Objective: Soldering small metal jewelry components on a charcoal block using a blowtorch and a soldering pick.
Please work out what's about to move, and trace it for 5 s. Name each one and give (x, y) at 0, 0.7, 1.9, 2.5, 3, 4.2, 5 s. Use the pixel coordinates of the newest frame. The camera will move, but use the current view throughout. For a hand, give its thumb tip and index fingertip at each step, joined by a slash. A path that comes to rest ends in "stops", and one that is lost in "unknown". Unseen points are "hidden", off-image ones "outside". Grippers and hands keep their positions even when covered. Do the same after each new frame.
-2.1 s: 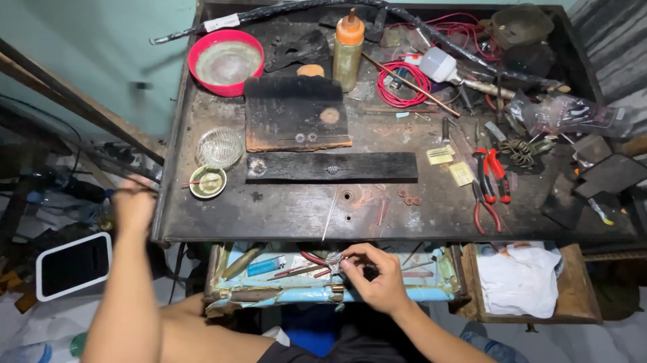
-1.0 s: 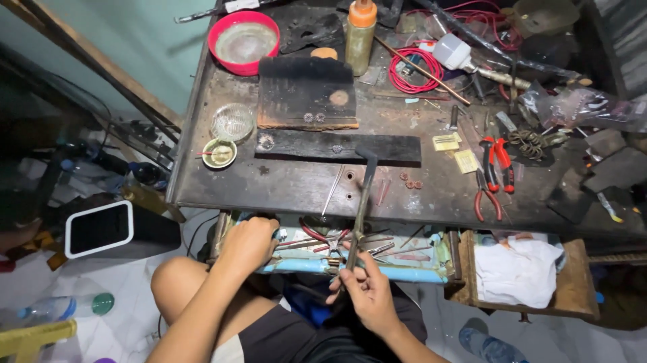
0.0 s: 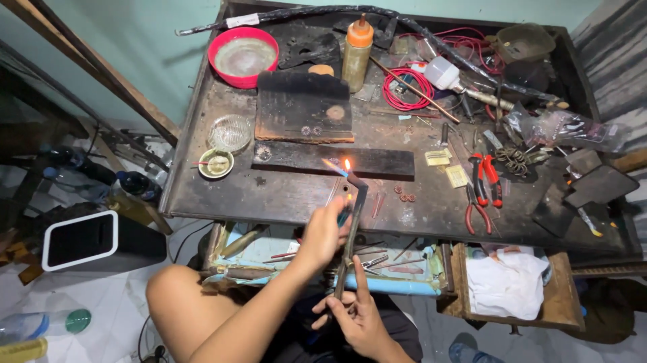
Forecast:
metal blowtorch with bent nozzle: (348, 250) (319, 239) (307, 228) (308, 226) (309, 226) (305, 226) (303, 225)
blue lighter: (345, 212) (268, 260) stops
steel tweezers: (332, 194) hidden (361, 189) (364, 167) (360, 172) (353, 172) (352, 171)
left hand: (344, 198)/(348, 220) (310, 263)/(311, 251) (303, 252)/(304, 242) (306, 251)/(302, 241) (305, 251)/(303, 241) (302, 250)/(299, 242) (300, 250)/(297, 242)
right hand: (331, 303)/(358, 258) (309, 297)/(325, 250) (360, 229)/(361, 213) (378, 189)/(377, 181) (374, 192)/(373, 185) (369, 191)/(368, 183) (368, 191)/(367, 184)

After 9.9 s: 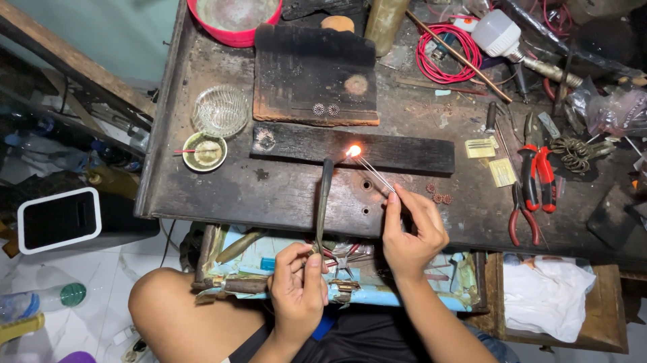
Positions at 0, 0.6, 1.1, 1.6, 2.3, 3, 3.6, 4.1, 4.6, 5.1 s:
left hand: (316, 260)/(313, 250) (314, 261)/(313, 251) (306, 257)/(305, 249) stops

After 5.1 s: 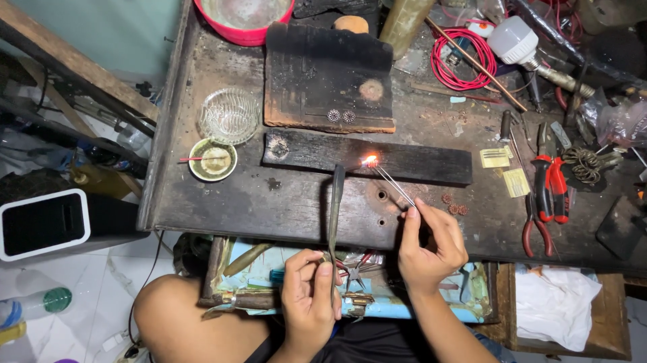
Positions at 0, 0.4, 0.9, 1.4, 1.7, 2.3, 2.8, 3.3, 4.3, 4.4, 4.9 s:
metal blowtorch with bent nozzle: (332, 239) (333, 239) (217, 254) (141, 72) hidden hidden hidden hidden hidden hidden hidden
steel tweezers: (403, 194) (404, 194) (403, 203) (401, 200) (392, 207) (357, 187) (341, 144) (342, 143) (400, 216) (416, 222) (459, 233)
small coiled metal jewelry piece: (372, 162) (372, 162) (372, 162) (372, 162) (372, 162) (372, 162) (372, 162) (373, 166) (383, 169) (391, 177) (425, 188)
left hand: (324, 269)/(323, 259) (325, 269)/(324, 259) (237, 281)/(221, 276) (106, 117)/(109, 108) (101, 143)/(93, 127) (344, 199)/(358, 182) (325, 133)/(329, 137) (329, 131)/(334, 139) (410, 231)/(400, 231) (430, 238)/(416, 240) (478, 246)/(465, 264)
right hand: (416, 208)/(419, 201) (416, 207)/(419, 200) (416, 215)/(420, 207) (412, 217)/(418, 212) (399, 228)/(405, 231) (384, 251)/(385, 239) (385, 244)/(383, 242) (384, 243)/(381, 241) (429, 257)/(421, 233) (451, 262)/(432, 233) (516, 270)/(479, 239)

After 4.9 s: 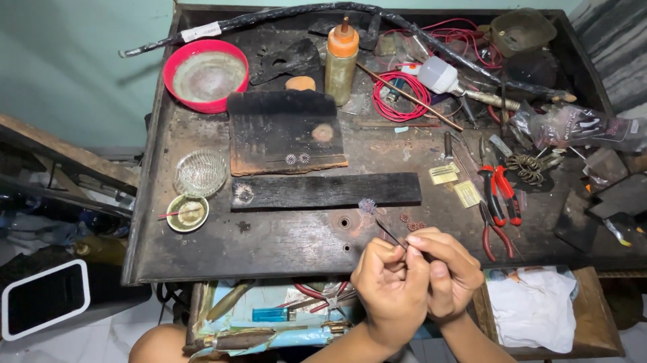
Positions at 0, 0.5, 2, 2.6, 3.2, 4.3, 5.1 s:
steel tweezers: (393, 239) (397, 243) (369, 234) (292, 183) (295, 181) (299, 189) (297, 189)
small coiled metal jewelry piece: (367, 206) (371, 212) (357, 200) (324, 192) stops
left hand: (411, 249)/(403, 266) (414, 253)/(405, 271) (389, 258)/(383, 263) (279, 178)/(285, 180) (281, 177)/(288, 179) (290, 191)/(292, 188) (281, 191)/(288, 190)
right hand: (439, 263)/(412, 242) (441, 269)/(415, 246) (406, 278)/(392, 250) (346, 258)/(355, 268) (339, 258)/(350, 267) stops

